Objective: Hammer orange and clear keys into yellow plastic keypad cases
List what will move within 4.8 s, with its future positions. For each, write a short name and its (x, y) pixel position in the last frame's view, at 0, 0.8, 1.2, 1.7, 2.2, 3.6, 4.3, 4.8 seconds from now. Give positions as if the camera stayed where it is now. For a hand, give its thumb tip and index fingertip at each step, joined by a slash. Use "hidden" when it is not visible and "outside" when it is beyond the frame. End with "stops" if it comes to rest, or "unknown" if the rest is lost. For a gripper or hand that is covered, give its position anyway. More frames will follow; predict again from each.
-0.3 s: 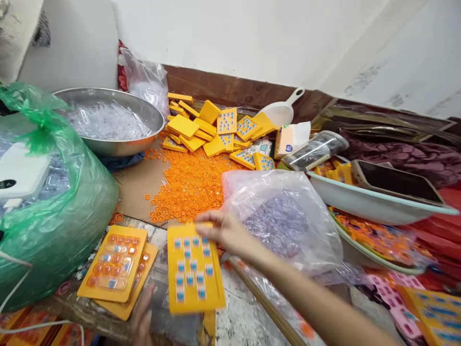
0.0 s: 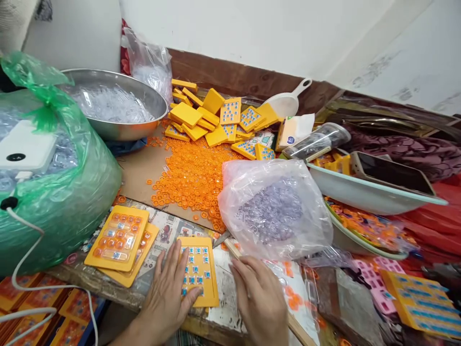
yellow keypad case: (197, 271) (195, 273) (195, 271) (195, 271) (194, 270) (194, 270) (201, 280) (200, 280)
wooden-handled hammer: (261, 286) (256, 290) (265, 292) (246, 291) (254, 294) (244, 295) (252, 307) (240, 310)
left hand: (192, 285)/(188, 251) (200, 245)/(206, 231) (208, 252)/(212, 234) (205, 250)/(206, 230) (203, 233)/(207, 224) (202, 255)/(199, 231) (193, 225)/(197, 215) (195, 256)/(203, 237)
right hand: (234, 267)/(230, 258) (256, 296)/(255, 279) (257, 299)/(261, 271) (248, 297)/(240, 267) (246, 300)/(249, 270) (235, 301)/(237, 272) (240, 312)/(248, 286) (236, 311)/(232, 283)

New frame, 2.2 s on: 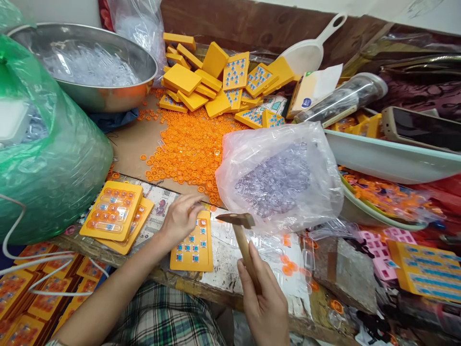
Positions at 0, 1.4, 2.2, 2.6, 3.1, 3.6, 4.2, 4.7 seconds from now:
yellow keypad case: (192, 240) (192, 240) (198, 249) stops
wooden-handled hammer: (249, 261) (238, 262) (246, 273) (231, 275) (249, 277) (245, 276) (234, 275) (230, 278)
left hand: (201, 206)/(205, 197) (199, 226)/(196, 204) (190, 199)/(196, 189) (192, 227)/(201, 210) (212, 209)/(219, 215) unknown
right hand: (242, 267)/(247, 240) (230, 268)/(234, 243) (235, 277)/(245, 254) (231, 276)/(227, 252) (239, 278)/(251, 259) (234, 275)/(246, 257) (227, 275)/(232, 251) (228, 275)/(222, 248)

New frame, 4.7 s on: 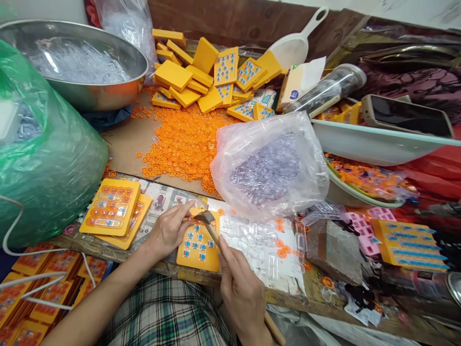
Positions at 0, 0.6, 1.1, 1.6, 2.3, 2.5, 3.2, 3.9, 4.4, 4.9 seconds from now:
wooden-handled hammer: (229, 260) (257, 270) (244, 260) (245, 267) (242, 271) (247, 275) (245, 265) (231, 268) (247, 264) (245, 268)
left hand: (188, 220)/(194, 200) (221, 209)/(225, 213) (190, 185)/(196, 184) (206, 233)/(213, 219) (210, 232)/(216, 209) (203, 200)/(209, 197) (199, 191)/(203, 194) (196, 232)/(204, 216) (183, 183)/(187, 180) (185, 190)/(190, 187)
right hand: (227, 260)/(221, 236) (247, 267)/(261, 249) (234, 261)/(246, 243) (240, 275)/(248, 252) (246, 285)/(241, 258) (233, 281)/(249, 258) (228, 265)/(248, 243) (235, 278)/(227, 254) (241, 271)/(246, 248) (240, 275)/(245, 253)

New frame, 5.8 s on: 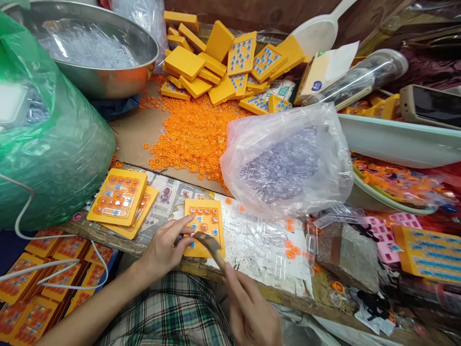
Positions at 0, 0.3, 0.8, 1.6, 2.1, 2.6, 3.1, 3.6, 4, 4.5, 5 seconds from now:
wooden-handled hammer: (229, 275) (241, 265) (248, 266) (243, 281) (247, 268) (236, 261) (243, 278) (237, 277) (228, 279) (264, 278) (255, 276)
left hand: (189, 236)/(195, 216) (187, 198)/(191, 193) (196, 176)/(199, 176) (197, 238)/(203, 213) (200, 210)/(202, 197) (206, 184)/(211, 186) (208, 241)/(218, 218) (204, 237)/(209, 212) (177, 233)/(181, 208) (203, 175)/(209, 175) (204, 175)/(208, 181)
right hand: (235, 288)/(227, 263) (234, 273)/(241, 249) (242, 273)/(252, 250) (242, 291)/(244, 269) (240, 277)/(249, 252) (232, 264)/(236, 243) (244, 291)/(245, 269) (249, 296)/(235, 268) (235, 290)/(224, 264) (255, 286)/(267, 269) (249, 283)/(258, 263)

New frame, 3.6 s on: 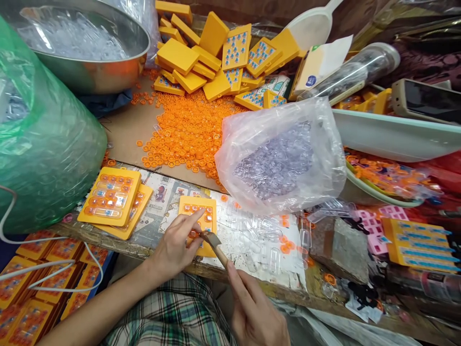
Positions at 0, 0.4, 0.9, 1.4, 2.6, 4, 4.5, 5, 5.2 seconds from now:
wooden-handled hammer: (233, 273) (224, 275) (259, 273) (251, 272) (220, 279) (253, 264) (247, 258) (248, 261) (238, 261)
left hand: (200, 234)/(205, 208) (172, 231)/(176, 206) (199, 171)/(204, 171) (199, 172)/(204, 177) (183, 245)/(184, 230) (62, 116)/(41, 89) (32, 111)/(36, 115) unknown
right hand: (245, 291)/(230, 264) (230, 285)/(220, 261) (251, 281)/(262, 265) (244, 278)/(253, 258) (227, 293)/(219, 268) (243, 270)/(256, 249) (238, 264)/(250, 244) (239, 265)/(250, 247) (231, 269)/(238, 247)

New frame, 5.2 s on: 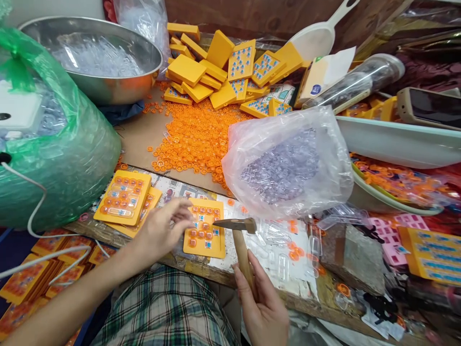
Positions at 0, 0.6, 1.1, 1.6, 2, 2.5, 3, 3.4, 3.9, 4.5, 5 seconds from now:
yellow keypad case: (205, 228) (204, 228) (204, 227) (181, 239) (198, 248) (201, 249) (206, 248) (208, 243) (208, 240) (207, 241) (204, 231)
wooden-handled hammer: (245, 265) (230, 261) (236, 251) (225, 259) stops
left hand: (187, 214)/(193, 202) (194, 222)/(202, 223) (188, 217)/(185, 201) (186, 231)/(183, 220) (198, 244)/(196, 230) (194, 234)/(198, 226) (201, 237)/(203, 232) (191, 231)/(199, 220) (194, 232)/(201, 218) (203, 234)/(203, 224) (197, 218)/(199, 211)
right hand: (238, 273)/(245, 252) (231, 272)/(231, 248) (230, 254)/(235, 233) (219, 234)/(220, 216) (241, 221)/(235, 211) (215, 247)/(200, 240) (209, 238)/(223, 224) (215, 246)/(216, 235) (216, 241)/(215, 237) (211, 236)/(234, 220) (267, 181)/(263, 175)

